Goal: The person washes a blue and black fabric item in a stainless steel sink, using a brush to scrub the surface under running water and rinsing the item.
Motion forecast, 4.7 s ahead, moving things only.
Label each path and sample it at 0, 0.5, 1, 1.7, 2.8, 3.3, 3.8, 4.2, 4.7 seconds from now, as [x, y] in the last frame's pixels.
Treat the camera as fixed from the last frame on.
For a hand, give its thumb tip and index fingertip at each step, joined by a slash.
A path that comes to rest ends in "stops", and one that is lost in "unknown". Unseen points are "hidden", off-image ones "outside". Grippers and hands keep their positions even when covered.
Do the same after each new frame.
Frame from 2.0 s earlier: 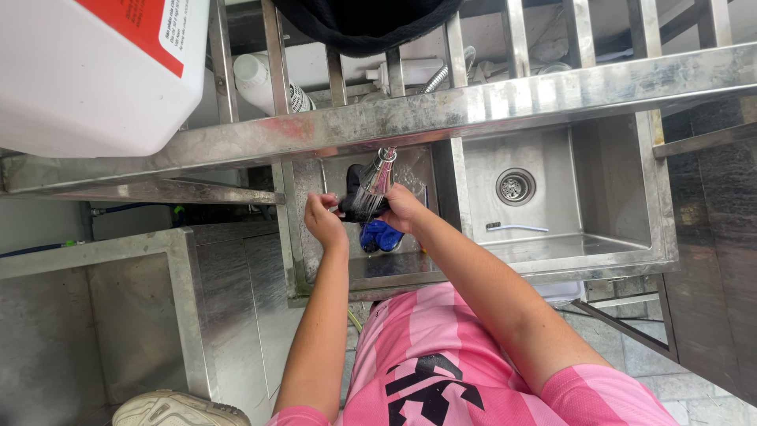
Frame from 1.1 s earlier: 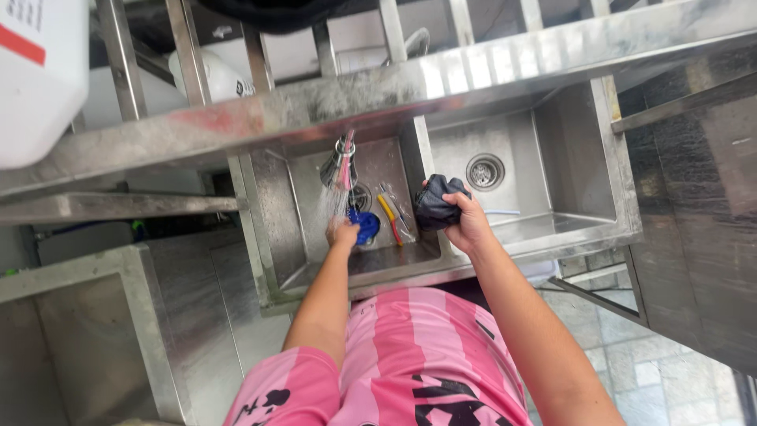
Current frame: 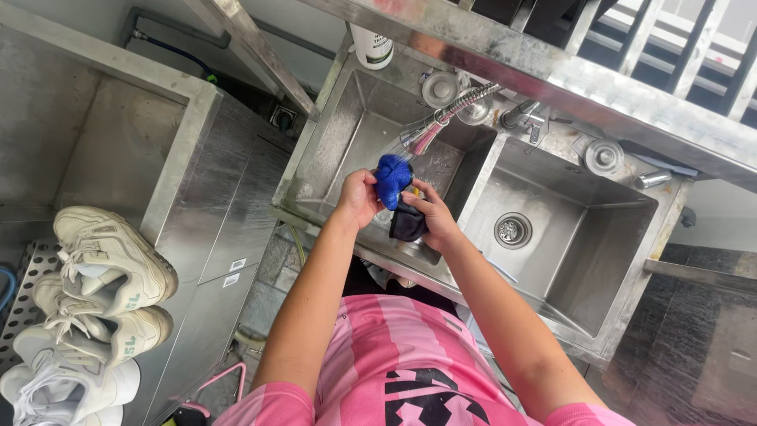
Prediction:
black fabric item: [408, 220] [397, 198] [380, 200] [398, 184] [408, 185] [390, 191] [393, 212] [404, 191] [401, 199]
blue fabric item: [393, 179] [376, 148] [388, 133] [388, 137] [395, 145] [393, 163] [392, 180] [389, 184] [400, 154]
left hand: [373, 178]/[383, 174] [366, 139]/[372, 138] [397, 131]/[400, 130] [397, 152]/[399, 139] [403, 163]/[407, 146] [392, 148]/[406, 167] [396, 160]/[410, 154] [397, 170]/[407, 153] [398, 124]/[405, 128]
right hand: [409, 197]/[411, 184] [401, 183]/[404, 183] [388, 179]/[408, 170] [400, 181]/[403, 170] [419, 179]/[427, 169] [389, 188]/[396, 170] [407, 191]/[412, 184] [402, 183]/[418, 164] [405, 178]/[414, 167]

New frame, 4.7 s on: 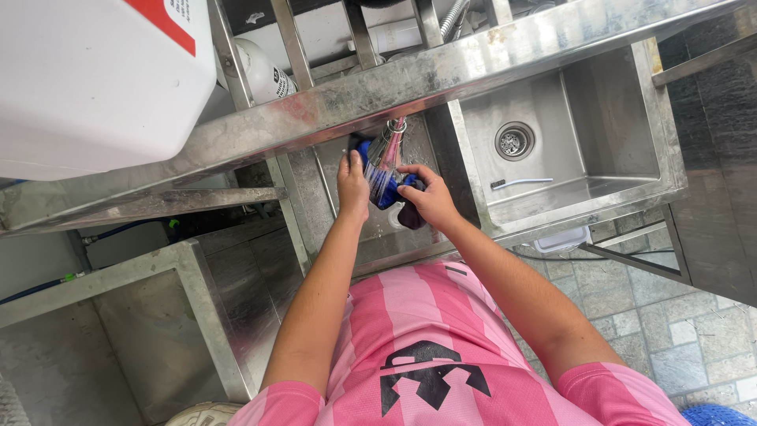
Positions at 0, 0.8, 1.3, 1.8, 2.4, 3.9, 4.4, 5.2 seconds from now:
black fabric item: [410, 207] [402, 208] [392, 199] [406, 192] [390, 207] hidden [392, 195] [399, 190]
blue fabric item: [380, 175] [403, 183] [365, 169] [386, 187] [363, 174] [387, 184] [381, 178] [373, 185]
left hand: [357, 153]/[364, 148] [392, 165]/[392, 160] [368, 155]/[370, 161] [386, 171]/[388, 166] [382, 172]/[371, 164] [403, 176]/[391, 170] [363, 153]/[363, 148] [377, 192]/[362, 182]
right hand: [400, 190]/[398, 174] [413, 180]/[411, 170] [395, 185]/[393, 176] [413, 172]/[399, 174] [375, 202]/[377, 182] [394, 161]/[374, 172] [396, 169]/[375, 173] [413, 154]/[394, 156]

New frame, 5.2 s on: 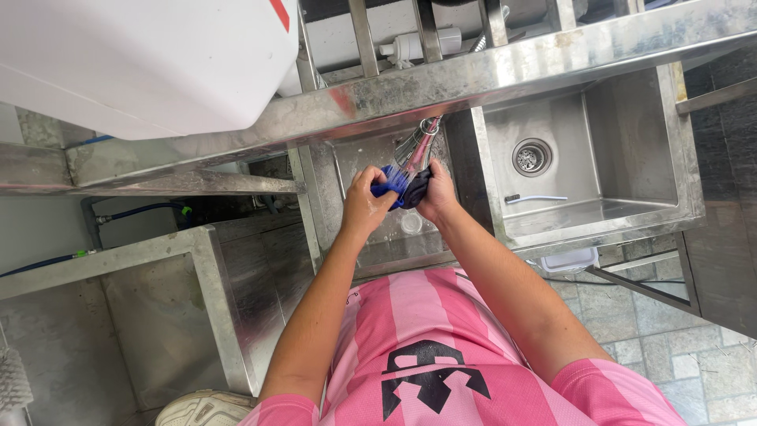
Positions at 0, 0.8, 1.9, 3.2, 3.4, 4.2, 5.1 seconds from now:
black fabric item: [415, 189] [427, 200] [378, 172] hidden hidden hidden [396, 192]
blue fabric item: [390, 182] [420, 186] [421, 175] [416, 182] [419, 181] hidden [384, 164]
left hand: [395, 189]/[381, 178] [420, 188]/[425, 170] [417, 184]/[408, 174] [428, 180]/[416, 160] [437, 184]/[415, 145] [415, 165]/[400, 165] [391, 167]/[378, 170]
right hand: [431, 155]/[412, 156] [428, 167]/[412, 170] [403, 164]/[391, 173] [414, 158]/[403, 166] [420, 159]/[407, 162] [407, 169]/[388, 170] [401, 172]/[391, 170]

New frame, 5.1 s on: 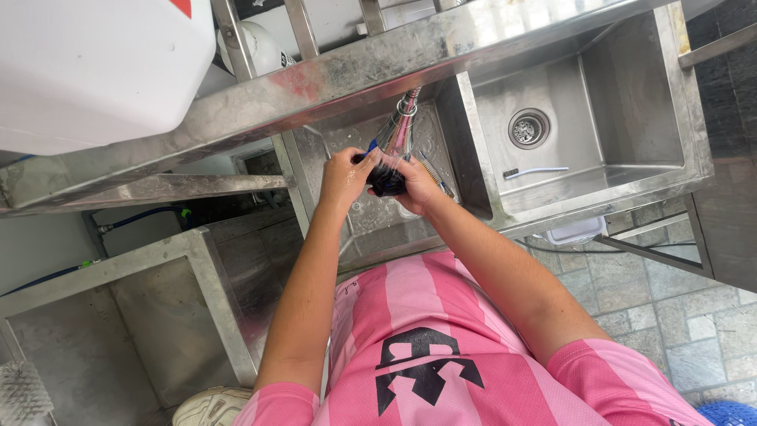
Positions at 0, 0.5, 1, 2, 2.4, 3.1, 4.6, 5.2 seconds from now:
black fabric item: [386, 179] [411, 165] [388, 175] [395, 174] [405, 172] [396, 177] [404, 169] [398, 155]
blue fabric item: [371, 150] [380, 163] [357, 148] [379, 163] [389, 170] [369, 157] hidden hidden
left hand: [378, 152]/[366, 157] [379, 163]/[368, 165] [363, 150]/[360, 150] [366, 148]/[374, 153] [400, 181]/[393, 158] [384, 172]/[375, 151] [416, 169]/[406, 157] [407, 149]/[391, 143]
right hand: [389, 157]/[379, 156] [423, 136]/[404, 137] [422, 136]/[386, 154] [418, 143]/[393, 149] [413, 139]/[381, 147] [407, 141]/[382, 149] [409, 134]/[391, 143] [408, 136]/[386, 140]

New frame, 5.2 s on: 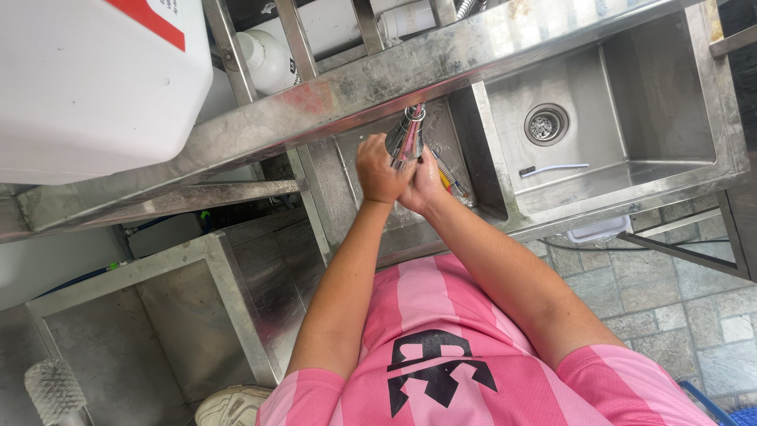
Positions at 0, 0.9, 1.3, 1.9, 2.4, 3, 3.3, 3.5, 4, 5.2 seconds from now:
black fabric item: [406, 155] [417, 165] [406, 172] [406, 172] [402, 177] [398, 154] [408, 168] [410, 179] [394, 181] [430, 169]
blue fabric item: hidden hidden hidden hidden hidden hidden hidden hidden [393, 175] [377, 164]
left hand: [414, 150]/[397, 143] [412, 174]/[401, 156] [390, 176]/[384, 153] [389, 158]/[389, 154] [407, 166]/[385, 136] [409, 144]/[397, 137] [399, 145]/[389, 137] [421, 181]/[420, 164] [389, 130]/[385, 140] [357, 131]/[371, 138]
right hand: [416, 136]/[394, 140] [430, 132]/[401, 139] [429, 126]/[388, 145] [416, 136]/[385, 141] [405, 147]/[389, 155] [400, 152]/[379, 152] [412, 140]/[379, 150] [404, 147]/[385, 155] [396, 159]/[380, 172] [433, 130]/[416, 148]

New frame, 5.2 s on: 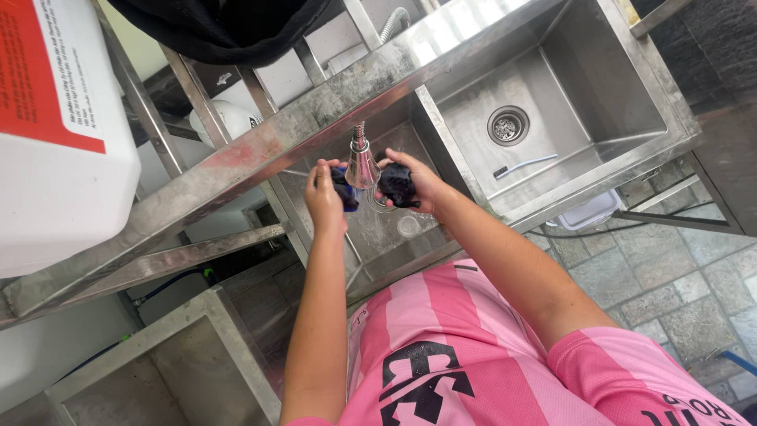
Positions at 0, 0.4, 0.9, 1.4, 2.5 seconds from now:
black fabric item: [395, 185] [353, 204] [372, 201] [398, 196] [349, 215]
left hand: [319, 162]/[335, 166] [304, 176]/[323, 186] [351, 183]/[356, 176] [346, 172]/[364, 171] [332, 204]/[334, 178]
right hand: [389, 149]/[378, 167] [358, 187]/[359, 175] [378, 181]/[372, 170] [414, 190]/[405, 169] [370, 176]/[356, 181]

